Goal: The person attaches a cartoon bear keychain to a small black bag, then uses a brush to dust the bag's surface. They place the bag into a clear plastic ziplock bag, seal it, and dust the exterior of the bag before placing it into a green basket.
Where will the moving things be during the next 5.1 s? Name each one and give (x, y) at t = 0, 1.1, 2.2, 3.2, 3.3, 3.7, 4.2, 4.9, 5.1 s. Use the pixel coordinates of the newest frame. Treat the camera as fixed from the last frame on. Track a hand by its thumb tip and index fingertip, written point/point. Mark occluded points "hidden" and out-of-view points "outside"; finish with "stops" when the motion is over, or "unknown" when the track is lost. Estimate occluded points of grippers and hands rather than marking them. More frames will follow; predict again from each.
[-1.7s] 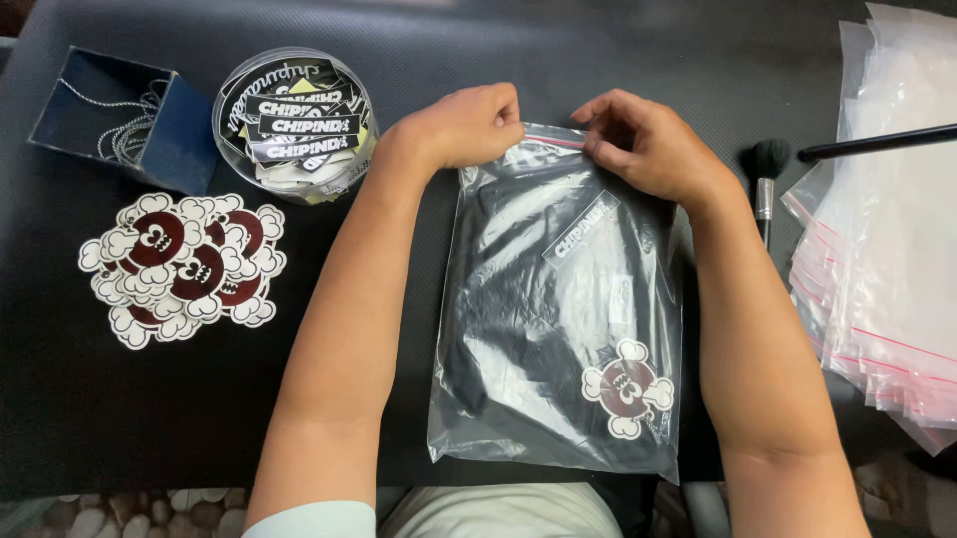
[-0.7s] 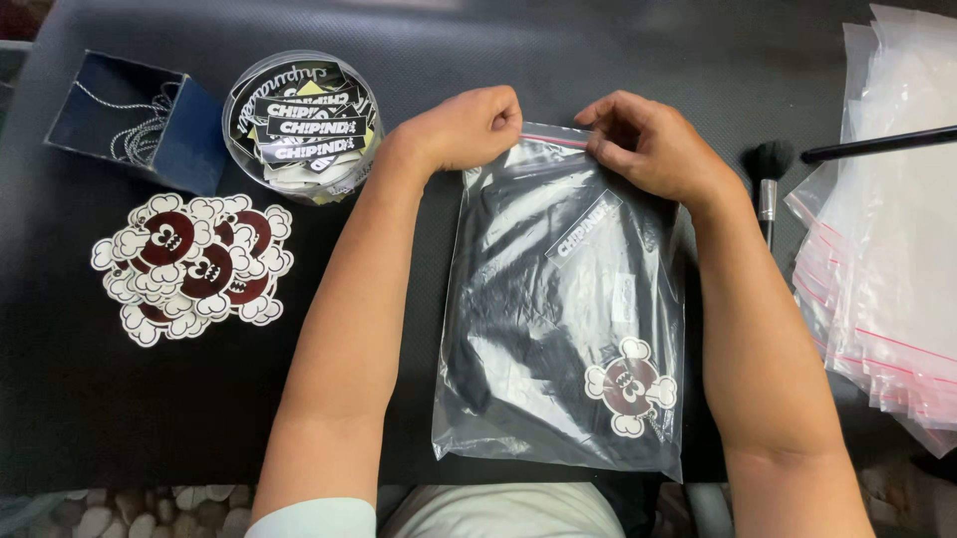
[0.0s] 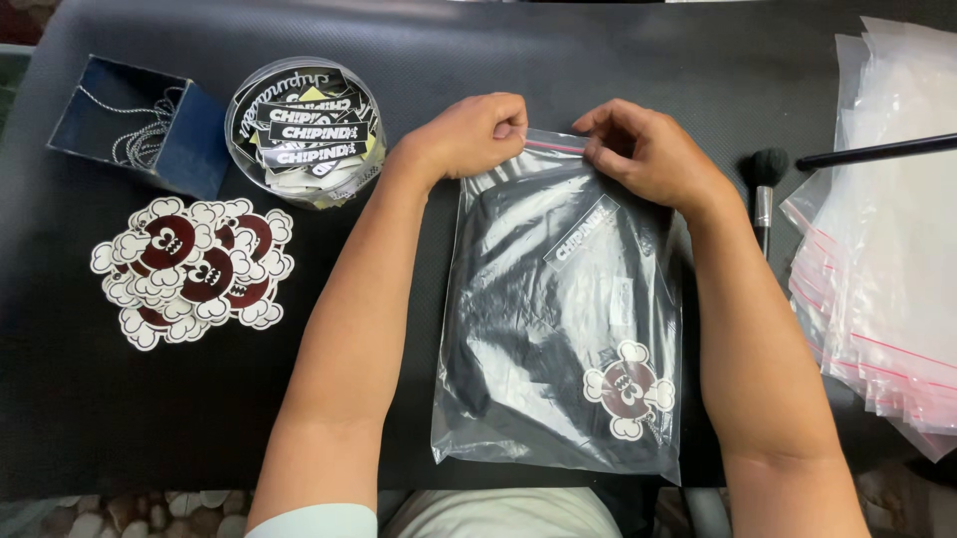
left hand: (502, 134)/(508, 141) (528, 135)/(530, 139) (523, 130)/(520, 136) (549, 140)/(531, 145) (549, 140)/(531, 143) (565, 146)/(545, 152) (558, 147)/(552, 152) (551, 143)/(546, 147) (548, 145)/(543, 150)
right hand: (591, 152)/(578, 132) (592, 151)/(578, 131) (597, 151)/(580, 128) (587, 151)/(577, 121) (586, 151)/(577, 120) (588, 152)/(578, 112) (610, 150)/(596, 105) (610, 145)/(598, 109) (622, 152)/(603, 113)

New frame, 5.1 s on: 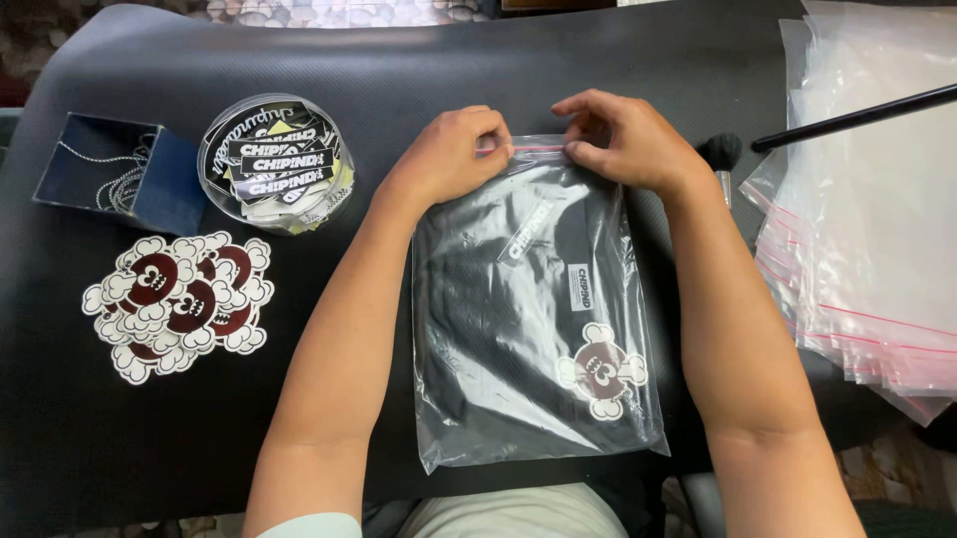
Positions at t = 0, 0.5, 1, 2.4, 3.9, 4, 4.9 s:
clear ziplock bag with black item and stickers inside: (534, 300) (532, 299) (533, 299) (531, 281) (522, 280) stops
black makeup brush with silver ferrule: (727, 203) (727, 203) (727, 203) hidden (469, 375) (495, 331) (490, 194)
left hand: (506, 151)/(502, 157) (504, 149)/(500, 156) (502, 149)/(498, 157) (445, 132)/(457, 130) (434, 425)/(411, 376) (427, 427)/(415, 386) (414, 439)/(422, 393)
right hand: (578, 151)/(555, 116) (577, 145)/(558, 95) (582, 141)/(564, 113) (631, 81)/(625, 47) (544, 377)/(521, 347) (571, 334)/(553, 312) (532, 191)/(531, 181)

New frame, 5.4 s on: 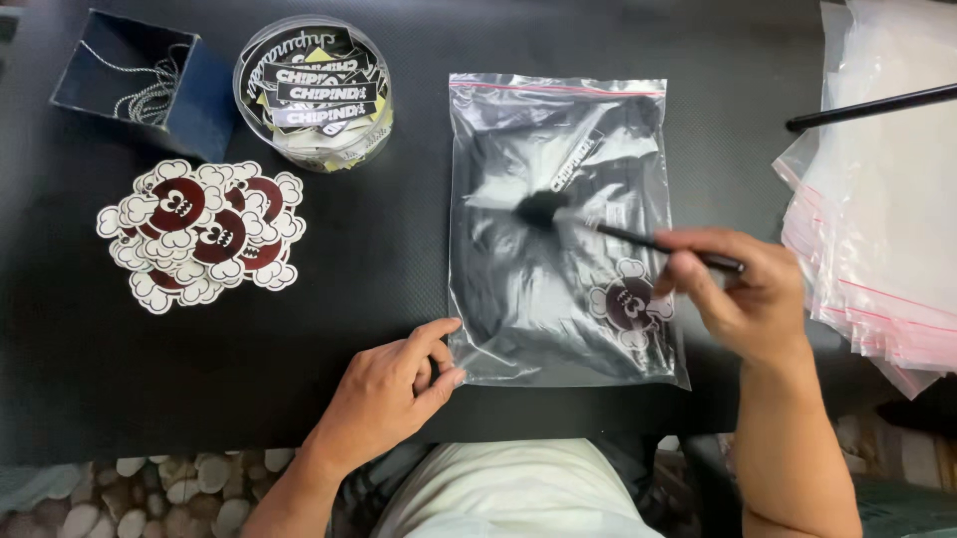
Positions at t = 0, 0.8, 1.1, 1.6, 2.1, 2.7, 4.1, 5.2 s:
clear ziplock bag with black item and stickers inside: (562, 230) (562, 230) (562, 230) (562, 230) (562, 230) (562, 230) (799, 247) (556, 225)
black makeup brush with silver ferrule: (624, 235) (751, 293) (747, 233) (661, 163) (651, 311) (772, 294) hidden (553, 192)
left hand: (456, 374)/(456, 328) (475, 330)/(471, 297) (485, 310)/(478, 274) (483, 305)/(478, 269) (470, 302)/(463, 266) (477, 301)/(470, 274) (475, 308)/(468, 277) (469, 300)/(461, 268)
right hand: (674, 259)/(664, 238) (853, 240)/(807, 272) (850, 223)/(806, 232) (726, 170)/(696, 165) (722, 265)/(686, 285) (788, 201)/(756, 232) (863, 108)/(917, 132) (609, 170)/(584, 173)

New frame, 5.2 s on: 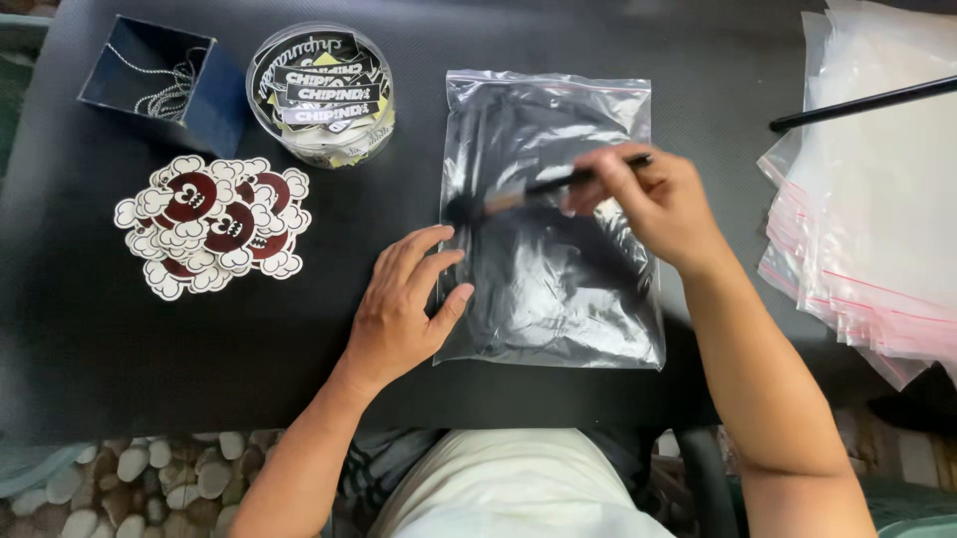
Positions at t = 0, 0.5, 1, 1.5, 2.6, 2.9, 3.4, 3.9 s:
black makeup brush with silver ferrule: (547, 187) (664, 105) (597, 162) (727, 240) (655, 151) (589, 180) (734, 160) (735, 163)
left hand: (467, 287)/(459, 257) (471, 290)/(463, 263) (466, 285)/(458, 253) (469, 285)/(460, 255) (472, 289)/(466, 262) (467, 289)/(461, 264) (475, 202)/(466, 181) (517, 56)/(517, 58)
right hand: (598, 162)/(575, 168) (712, 97)/(694, 102) (635, 164)/(617, 156) (823, 196)/(771, 222) (718, 170)/(698, 152) (628, 198)/(617, 181) (708, 189)/(729, 175) (612, 60)/(614, 49)

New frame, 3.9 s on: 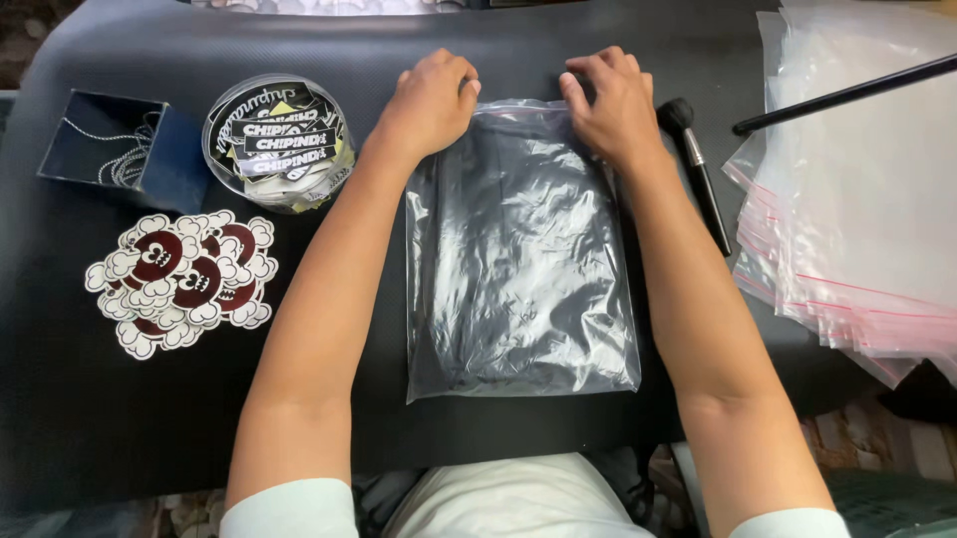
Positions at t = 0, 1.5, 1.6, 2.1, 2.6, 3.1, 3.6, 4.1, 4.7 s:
left hand: (472, 84)/(473, 85) (488, 97)/(475, 111) (486, 97)/(475, 109) (483, 94)/(481, 105) (496, 92)/(492, 102) (513, 93)/(503, 98) (505, 90)/(500, 103) (508, 88)/(499, 101) (509, 89)/(501, 93)
right hand: (566, 80)/(568, 68) (547, 101)/(538, 86) (547, 99)/(538, 86) (555, 95)/(548, 78) (559, 88)/(554, 70) (555, 97)/(541, 73) (552, 100)/(544, 80) (553, 99)/(546, 80) (560, 95)/(549, 68)

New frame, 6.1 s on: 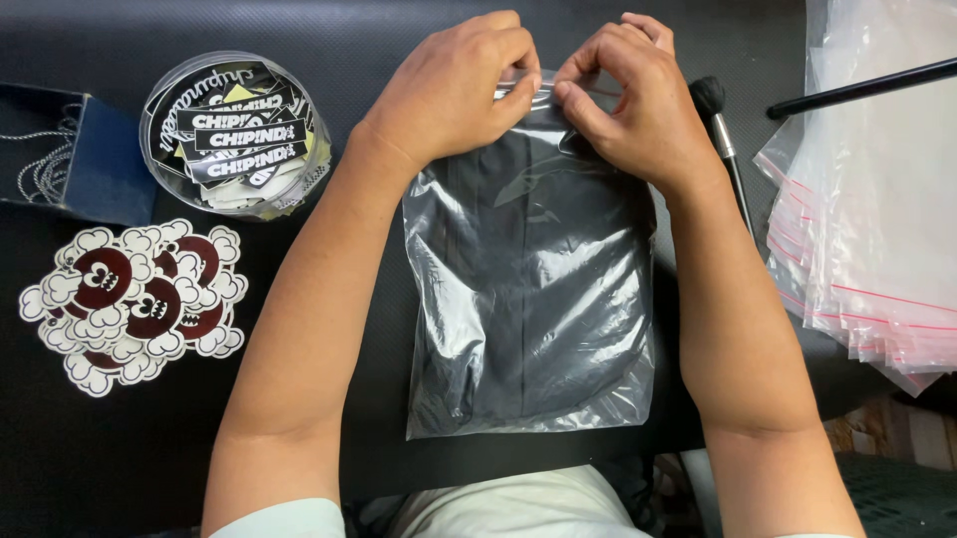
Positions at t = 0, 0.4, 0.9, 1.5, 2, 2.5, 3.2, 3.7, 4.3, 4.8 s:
right hand: (565, 91)/(572, 89) (573, 93)/(573, 86) (571, 91)/(574, 89) (572, 85)/(578, 85) (566, 89)/(571, 89) (583, 86)/(565, 74) (583, 84)/(582, 59) (581, 83)/(588, 64) (581, 86)/(581, 57) (582, 85)/(590, 65)

